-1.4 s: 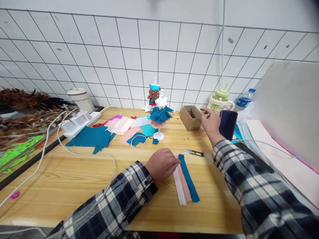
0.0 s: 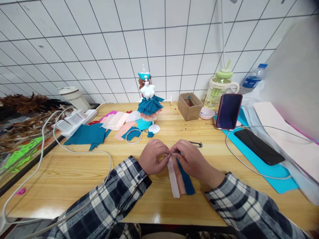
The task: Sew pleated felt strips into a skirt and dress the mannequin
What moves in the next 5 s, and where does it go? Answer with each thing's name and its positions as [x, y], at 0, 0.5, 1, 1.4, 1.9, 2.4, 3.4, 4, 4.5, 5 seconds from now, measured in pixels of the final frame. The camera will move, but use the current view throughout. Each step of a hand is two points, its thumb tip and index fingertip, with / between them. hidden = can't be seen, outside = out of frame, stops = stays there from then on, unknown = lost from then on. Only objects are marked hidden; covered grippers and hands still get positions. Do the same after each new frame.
pink, peach and teal felt strip panel: [179, 176] [178, 173] [180, 173] [183, 169] [185, 169] [181, 169] [183, 169] [184, 168] [181, 169] [182, 170]
left hand: [171, 156]/[171, 156] [175, 151]/[175, 146] [177, 148]/[176, 148] [176, 146]/[176, 147] [179, 146]/[178, 147] [175, 147]/[176, 148] [174, 147]/[174, 148] [174, 148]/[174, 149] [172, 149]/[173, 149] [170, 150]/[173, 151]
right hand: [175, 152]/[173, 155] [182, 149]/[180, 149] [181, 149]/[180, 149] [181, 146]/[180, 146] [181, 146]/[182, 146] [180, 145]/[178, 141] [182, 145]/[178, 141] [181, 147]/[178, 143] [182, 148]/[180, 147] [184, 148]/[181, 149]

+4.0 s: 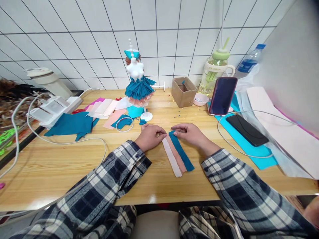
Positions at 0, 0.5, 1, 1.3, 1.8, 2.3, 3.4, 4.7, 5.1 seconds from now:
pink, peach and teal felt strip panel: [176, 154] [173, 155] [174, 156] [175, 156] [175, 157] [166, 145] [163, 129] [165, 131] [166, 130]
left hand: [166, 135]/[166, 136] [164, 136]/[165, 137] [163, 138]/[166, 138] [162, 139]/[167, 141] [165, 140]/[166, 141] [167, 134]/[165, 134] [166, 142]/[165, 137] [165, 142]/[165, 141] [163, 140]/[164, 139]
right hand: [173, 133]/[171, 130] [174, 135]/[172, 134] [177, 135]/[173, 136] [181, 135]/[173, 137] [173, 136]/[174, 136] [174, 130]/[172, 126] [173, 140]/[171, 140] stops

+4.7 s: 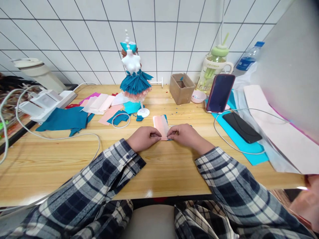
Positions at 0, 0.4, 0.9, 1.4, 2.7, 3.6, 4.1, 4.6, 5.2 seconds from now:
pink, peach and teal felt strip panel: [161, 127] [163, 126] [164, 126] [164, 125] [160, 159] [164, 153] [167, 152] [166, 154] [166, 155]
left hand: [161, 138]/[161, 138] [159, 136]/[160, 136] [161, 137]/[162, 139] [162, 136]/[160, 133] [161, 139]/[162, 138] [160, 136]/[159, 137] [157, 136]/[159, 137] [158, 139]/[156, 143] [159, 140]/[157, 143]

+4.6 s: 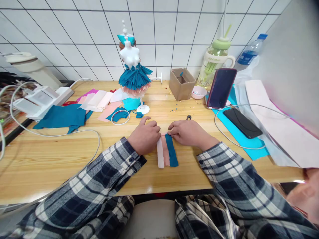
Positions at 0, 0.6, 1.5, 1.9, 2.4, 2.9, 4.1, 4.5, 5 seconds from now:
pink, peach and teal felt strip panel: [166, 151] [166, 151] [165, 119] [166, 118] [163, 121] [165, 122] [170, 120] [168, 120] [166, 120]
left hand: [158, 136]/[157, 139] [160, 136]/[157, 140] [160, 127]/[153, 107] [163, 132]/[162, 126] [161, 131]/[160, 133] [159, 132]/[158, 133] [164, 129]/[165, 130] [165, 130]/[164, 127] [166, 128]/[165, 123]
right hand: [173, 134]/[170, 136] [168, 133]/[169, 134] [177, 117]/[175, 118] [170, 126]/[171, 128] [168, 133]/[166, 129] [170, 132]/[167, 133] [169, 134]/[167, 131] [170, 129]/[167, 129] [170, 126]/[167, 125]

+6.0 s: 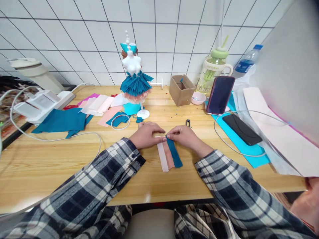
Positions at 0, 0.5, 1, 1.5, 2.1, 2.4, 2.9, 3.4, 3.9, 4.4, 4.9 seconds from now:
pink, peach and teal felt strip panel: [169, 154] [167, 152] [167, 152] [167, 153] [167, 148] [168, 149] [164, 147] stops
thin white tape roll: [121, 122] [121, 122] [121, 122] [121, 122] [121, 122] [121, 122] [121, 122] [121, 116] [142, 124] [149, 128] [149, 135]
left hand: [165, 138]/[164, 133] [164, 138]/[161, 138] [158, 138]/[159, 139] [159, 141]/[158, 143] [158, 135]/[161, 136] [160, 135]/[160, 136] [148, 128]/[148, 127] [121, 122]/[120, 123] [146, 130]/[145, 131] [156, 140]/[157, 138] [153, 139]/[152, 142]
right hand: [168, 137]/[167, 138] [169, 138]/[165, 136] [170, 137]/[167, 137] [172, 140]/[168, 143] [169, 135]/[165, 129] [170, 132]/[167, 134] [175, 126]/[170, 125] [177, 123]/[173, 124] [165, 129]/[166, 124] [160, 135]/[161, 134] [158, 137]/[156, 138]

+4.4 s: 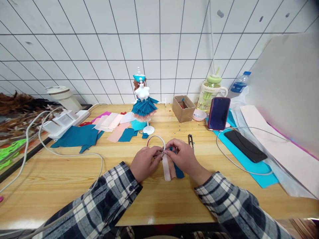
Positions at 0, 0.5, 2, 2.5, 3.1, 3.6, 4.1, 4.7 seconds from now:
thin white tape roll: [156, 144] [155, 151] [128, 137] stops
left hand: [162, 155]/[162, 153] [158, 155]/[158, 158] [159, 162]/[161, 164] [159, 172]/[159, 176] [161, 153]/[165, 152] [160, 158]/[164, 156] [160, 160]/[165, 159] [160, 166]/[166, 165]
right hand: [165, 151]/[166, 149] [164, 152]/[162, 153] [166, 161]/[162, 161] [164, 172]/[162, 172] [166, 151]/[163, 149] [167, 156]/[163, 156] [167, 154]/[166, 157] [188, 107]/[188, 110]

